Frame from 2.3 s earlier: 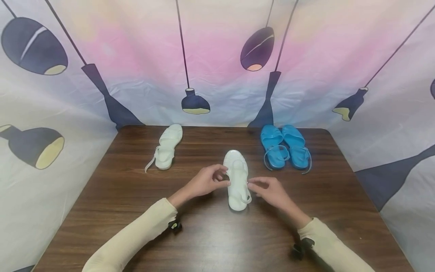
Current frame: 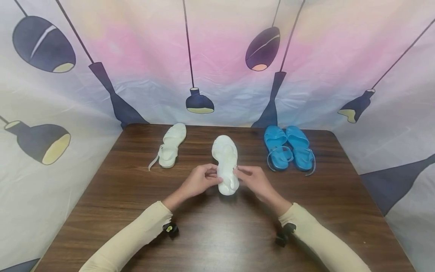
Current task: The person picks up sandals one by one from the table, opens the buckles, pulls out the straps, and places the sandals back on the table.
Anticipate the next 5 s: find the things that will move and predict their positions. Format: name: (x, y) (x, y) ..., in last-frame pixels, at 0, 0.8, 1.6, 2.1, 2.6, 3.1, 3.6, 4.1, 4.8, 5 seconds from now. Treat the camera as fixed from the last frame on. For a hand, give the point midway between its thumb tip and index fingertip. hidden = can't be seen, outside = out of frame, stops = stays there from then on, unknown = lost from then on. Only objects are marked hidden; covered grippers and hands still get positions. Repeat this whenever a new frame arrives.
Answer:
white sandal: (226, 165) (210, 151) (197, 142) stops
left hand: (216, 176) (201, 161) (178, 143) (157, 142) (156, 145) (157, 146) (157, 146) (154, 144) (154, 143) (157, 144)
right hand: (228, 170) (212, 155) (199, 144) (195, 145) (195, 145) (196, 146) (197, 143) (202, 139) (178, 142) (175, 144)

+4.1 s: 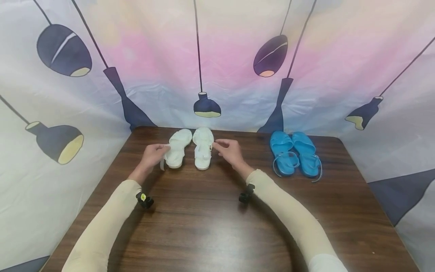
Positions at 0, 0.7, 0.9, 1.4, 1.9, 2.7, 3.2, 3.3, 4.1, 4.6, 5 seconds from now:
white sandal: (177, 148) (180, 145) (183, 147) (192, 148) (207, 149) (231, 163) (240, 174) (241, 176) (243, 182) stops
left hand: (162, 147) (162, 145) (165, 147) (175, 149) (191, 152) (218, 168) (228, 178) (229, 180) (232, 188) (227, 189) (225, 191)
right hand: (208, 143) (185, 145) (183, 146) (189, 150) (205, 154) (230, 171) (240, 181) (241, 183) (243, 191) (240, 180) (229, 185)

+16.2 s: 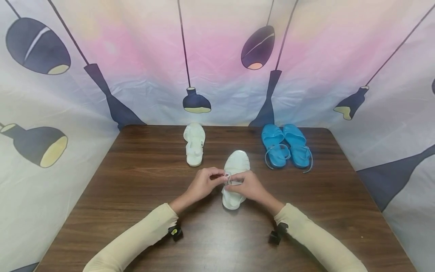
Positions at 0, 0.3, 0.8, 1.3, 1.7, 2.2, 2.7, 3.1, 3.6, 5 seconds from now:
left hand: (222, 177) (223, 176) (222, 177) (223, 178) (218, 174) (208, 184) (206, 193) (214, 186) (225, 184) (223, 187)
right hand: (220, 184) (221, 183) (221, 185) (221, 187) (222, 187) (222, 188) (222, 186) (227, 183) (229, 182) (235, 182)

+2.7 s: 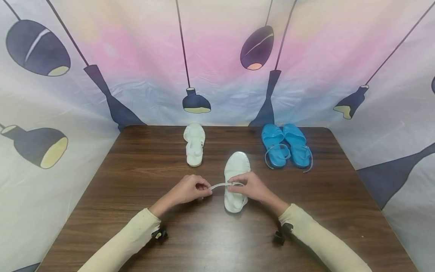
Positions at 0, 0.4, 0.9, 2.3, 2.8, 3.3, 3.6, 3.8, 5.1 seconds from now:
left hand: (206, 193) (214, 186) (225, 184) stops
right hand: (222, 186) (227, 183) (229, 183) (235, 182) (233, 178) (227, 182) (228, 183) (230, 182) (226, 183)

